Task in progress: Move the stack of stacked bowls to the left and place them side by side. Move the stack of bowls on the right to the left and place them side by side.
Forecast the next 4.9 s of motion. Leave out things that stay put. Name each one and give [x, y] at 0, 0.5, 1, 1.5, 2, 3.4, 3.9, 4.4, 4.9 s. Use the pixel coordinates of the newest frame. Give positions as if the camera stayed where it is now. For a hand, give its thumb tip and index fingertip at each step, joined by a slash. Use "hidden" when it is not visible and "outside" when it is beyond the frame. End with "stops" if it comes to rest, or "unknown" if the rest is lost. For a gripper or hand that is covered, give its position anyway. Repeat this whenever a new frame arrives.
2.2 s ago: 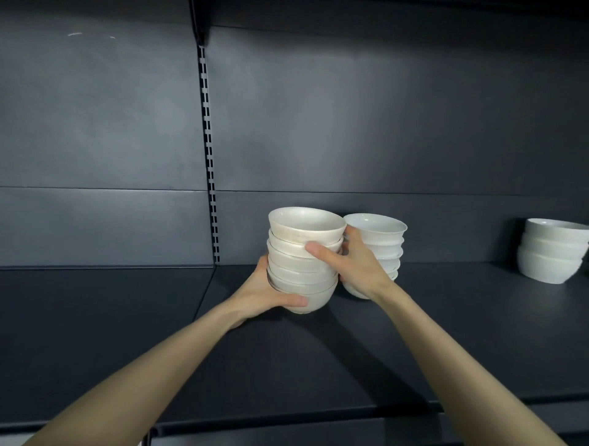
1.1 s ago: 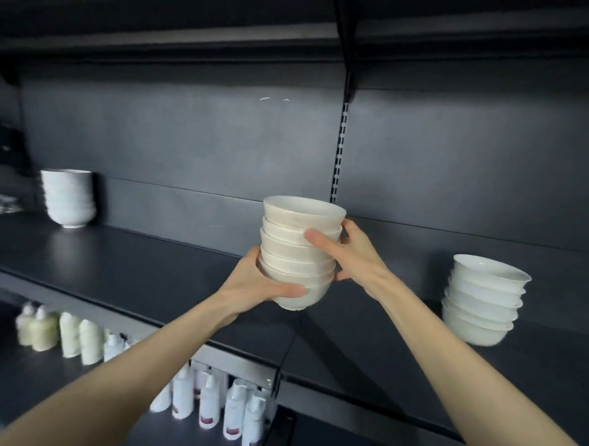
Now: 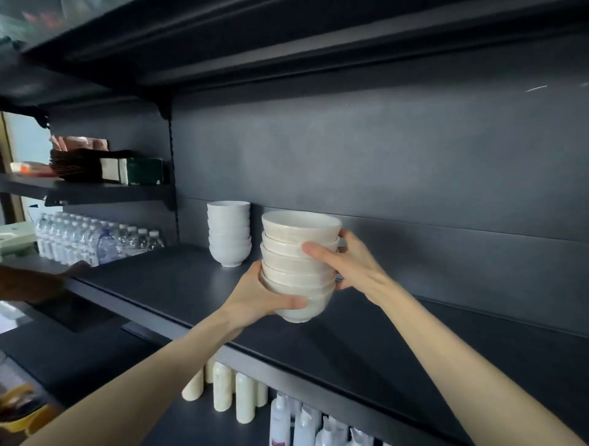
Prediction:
stack of wide cream bowls: [299, 265] [254, 235] [242, 233] [245, 231] [248, 230] [233, 223] hidden hidden hidden
left hand: [307, 304]/[298, 263] [264, 265]/[265, 239] [255, 267]/[259, 242] [260, 264]/[262, 242] [262, 262]/[262, 240] [296, 236]/[314, 215] outside unknown
right hand: [303, 242]/[324, 228] [262, 224]/[287, 220] [258, 229]/[285, 225] [264, 230]/[285, 223] [265, 230]/[284, 222] [347, 240]/[380, 218] outside unknown

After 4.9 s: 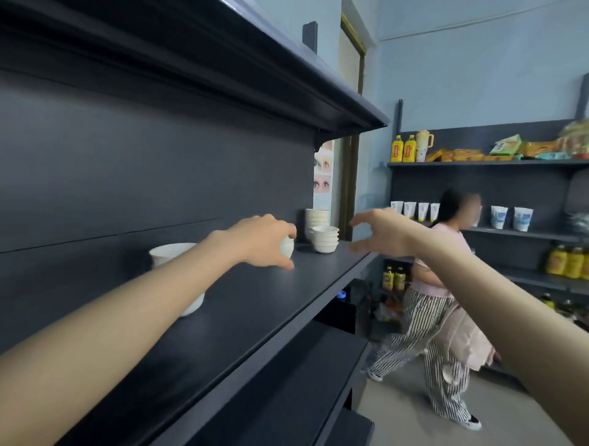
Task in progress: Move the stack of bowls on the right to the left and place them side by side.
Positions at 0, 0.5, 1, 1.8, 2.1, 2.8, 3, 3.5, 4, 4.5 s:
stack of glossy cream bowls: [317, 222] [317, 222] [317, 222] [317, 222] [317, 222] [318, 223] [316, 223] [315, 224] [331, 215] [354, 202]
left hand: [295, 264]/[297, 236] [353, 231]/[348, 217] [344, 220]/[336, 213] [334, 216]/[320, 209] [337, 217]/[322, 209] [332, 228]/[320, 222] [335, 227]/[318, 223] [332, 229]/[317, 224] [344, 222]/[336, 215] [363, 210]/[359, 203]
right hand: [347, 245]/[349, 220] [379, 221]/[378, 207] [360, 212]/[357, 203] [336, 209]/[327, 201] [333, 212]/[322, 203] [328, 215]/[313, 208] [325, 215]/[311, 211] [325, 216]/[311, 212] [344, 205]/[327, 203] [365, 191]/[358, 189]

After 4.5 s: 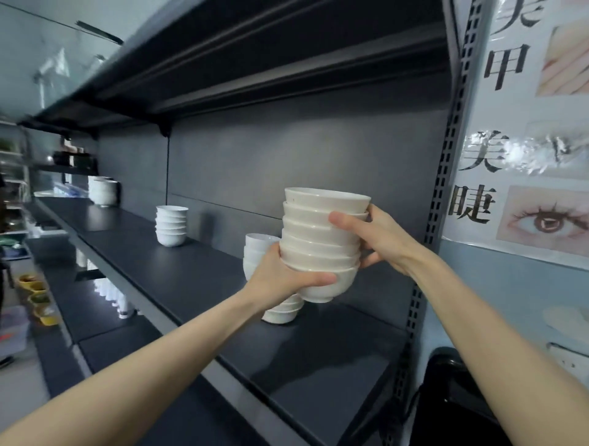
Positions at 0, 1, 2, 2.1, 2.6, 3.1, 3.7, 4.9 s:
stack of glossy cream bowls: [322, 244] [37, 216] [9, 185] [15, 183] [53, 185] [73, 184] [95, 190] [101, 188]
left hand: [331, 280]/[320, 250] [28, 241]/[42, 223] [4, 197]/[11, 187] [8, 193]/[15, 185] [50, 195]/[49, 186] [69, 192]/[77, 186] [93, 200]/[100, 193] [100, 199]/[109, 191]
right hand: [330, 214]/[340, 206] [30, 193]/[43, 187] [8, 173]/[18, 171] [13, 171]/[27, 168] [51, 176]/[69, 175] [73, 179]/[80, 177] [92, 184]/[110, 186] [100, 186]/[120, 187]

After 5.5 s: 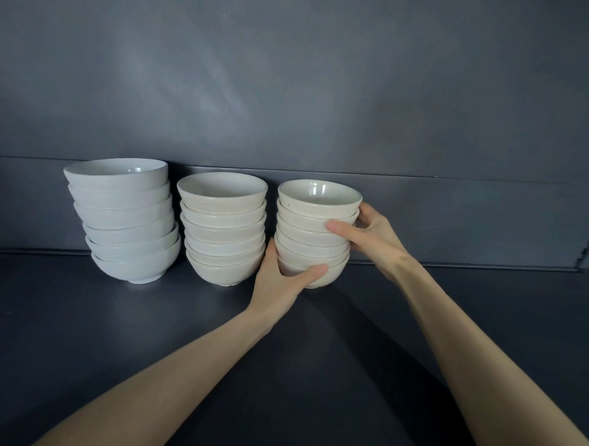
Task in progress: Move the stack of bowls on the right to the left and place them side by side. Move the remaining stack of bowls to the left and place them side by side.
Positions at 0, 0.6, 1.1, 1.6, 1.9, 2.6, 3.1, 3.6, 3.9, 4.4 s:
left hand: [328, 268]/[296, 225] [327, 265]/[296, 226] [328, 266]/[290, 228] [307, 275]/[299, 277] [428, 272]/[409, 241] outside outside outside outside outside
right hand: [326, 224]/[334, 201] [325, 222]/[334, 198] [324, 221]/[335, 198] [367, 240]/[383, 211] [513, 249]/[521, 215] outside outside outside outside outside

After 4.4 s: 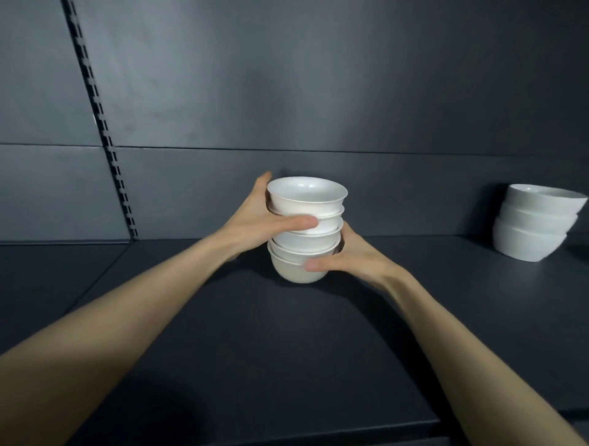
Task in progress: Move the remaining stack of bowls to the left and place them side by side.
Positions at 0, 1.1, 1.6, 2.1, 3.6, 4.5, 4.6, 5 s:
stack of white flared-rim bowls: [306, 230] [306, 230] [290, 234] [22, 235] outside outside outside outside
left hand: [312, 221]/[270, 172] [317, 224]/[291, 176] [300, 223]/[277, 188] [29, 204]/[19, 153] outside outside outside outside
right hand: [306, 268]/[302, 218] [309, 271]/[308, 227] [290, 281]/[292, 229] [74, 293]/[89, 216] outside outside outside outside

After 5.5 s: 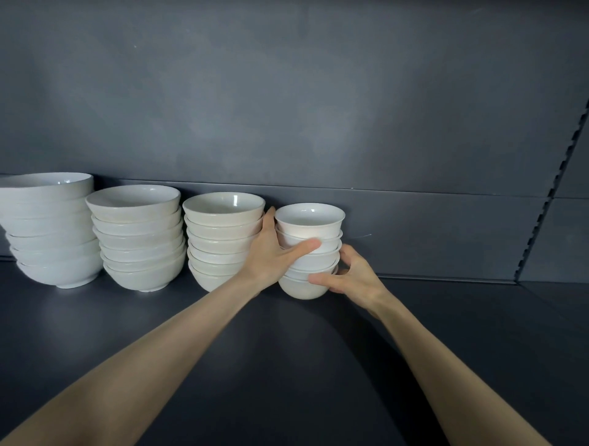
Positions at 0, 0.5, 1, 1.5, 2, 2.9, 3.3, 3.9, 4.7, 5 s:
stack of white flared-rim bowls: [308, 251] [309, 251] [312, 251] [323, 258] [323, 258] hidden hidden hidden hidden hidden
left hand: [318, 239]/[272, 203] [318, 236]/[272, 202] [318, 239]/[279, 211] [310, 237]/[294, 215] outside/[585, 199] outside outside outside outside outside
right hand: [308, 279]/[321, 245] [311, 275]/[323, 246] [310, 274]/[323, 245] [368, 278]/[377, 251] outside unknown

